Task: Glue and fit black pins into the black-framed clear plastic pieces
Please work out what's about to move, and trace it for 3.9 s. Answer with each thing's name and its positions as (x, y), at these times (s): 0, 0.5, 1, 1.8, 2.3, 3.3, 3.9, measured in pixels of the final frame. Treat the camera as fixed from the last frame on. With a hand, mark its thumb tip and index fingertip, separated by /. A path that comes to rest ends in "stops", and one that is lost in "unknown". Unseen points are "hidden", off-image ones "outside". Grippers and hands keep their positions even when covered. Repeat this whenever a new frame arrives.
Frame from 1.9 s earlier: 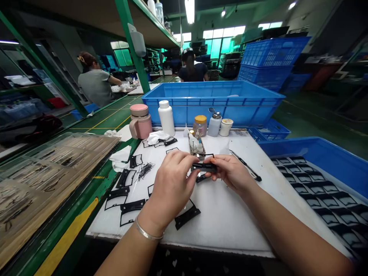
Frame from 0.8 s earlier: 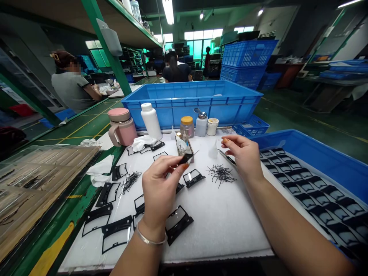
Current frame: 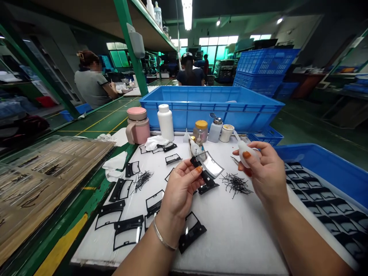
translucent glue squeeze bottle: (247, 153) hidden hidden (248, 171) (247, 171) (246, 171) hidden
left hand: (202, 167)/(199, 162) (205, 169)/(201, 165) (207, 169)/(204, 165) stops

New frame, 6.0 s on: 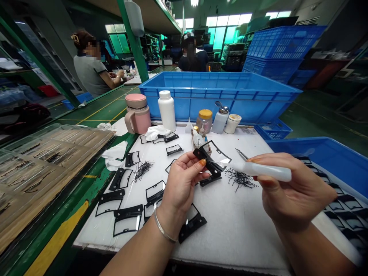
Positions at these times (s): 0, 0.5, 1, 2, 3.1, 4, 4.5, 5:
black-framed clear plastic piece: (212, 156) (212, 157) (207, 155) (203, 153) (198, 149) (199, 150) (205, 153) (205, 153)
translucent glue squeeze bottle: (265, 171) (259, 176) (253, 181) (222, 150) stops
thin metal pick: hidden hidden hidden hidden hidden (215, 133) (234, 138) (232, 140)
left hand: (208, 161)/(204, 157) (208, 160)/(205, 156) (203, 159)/(199, 155) (199, 155)/(196, 152) (192, 155)/(187, 151) (193, 154)/(189, 150) (198, 156)/(196, 151) (199, 156)/(197, 152)

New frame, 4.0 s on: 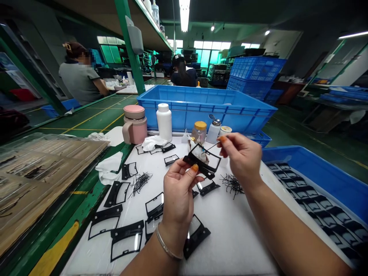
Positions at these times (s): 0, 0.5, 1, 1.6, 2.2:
thin metal pick: (215, 145) (234, 149) (233, 152) (233, 155) (268, 143)
right hand: (222, 138)/(218, 141) (249, 146)/(242, 144) (247, 147)/(239, 146) (248, 149)/(242, 149) (268, 143)/(263, 143)

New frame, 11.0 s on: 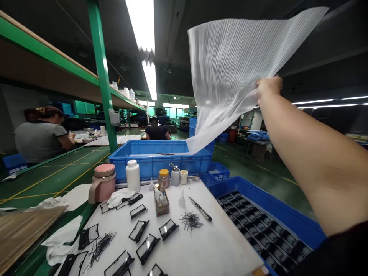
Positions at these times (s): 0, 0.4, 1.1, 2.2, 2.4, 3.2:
white foam sheet with clear film: hidden (312, 96) outside outside outside (274, 243)

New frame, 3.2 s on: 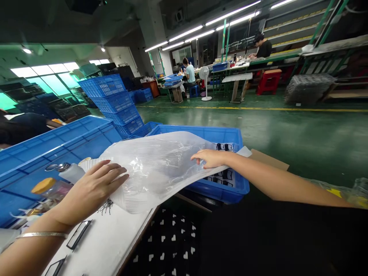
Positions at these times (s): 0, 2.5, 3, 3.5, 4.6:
white foam sheet with clear film: (161, 165) (187, 103) (169, 117) (154, 142) (131, 143)
left hand: (117, 182)/(131, 177) (117, 169)/(117, 170) (150, 151)/(143, 143) (130, 146)/(128, 145) (100, 155)/(92, 155)
right hand: (206, 167)/(193, 163) (199, 82)/(216, 91) (173, 141)/(168, 141) (177, 154)/(173, 147) (194, 147)/(193, 147)

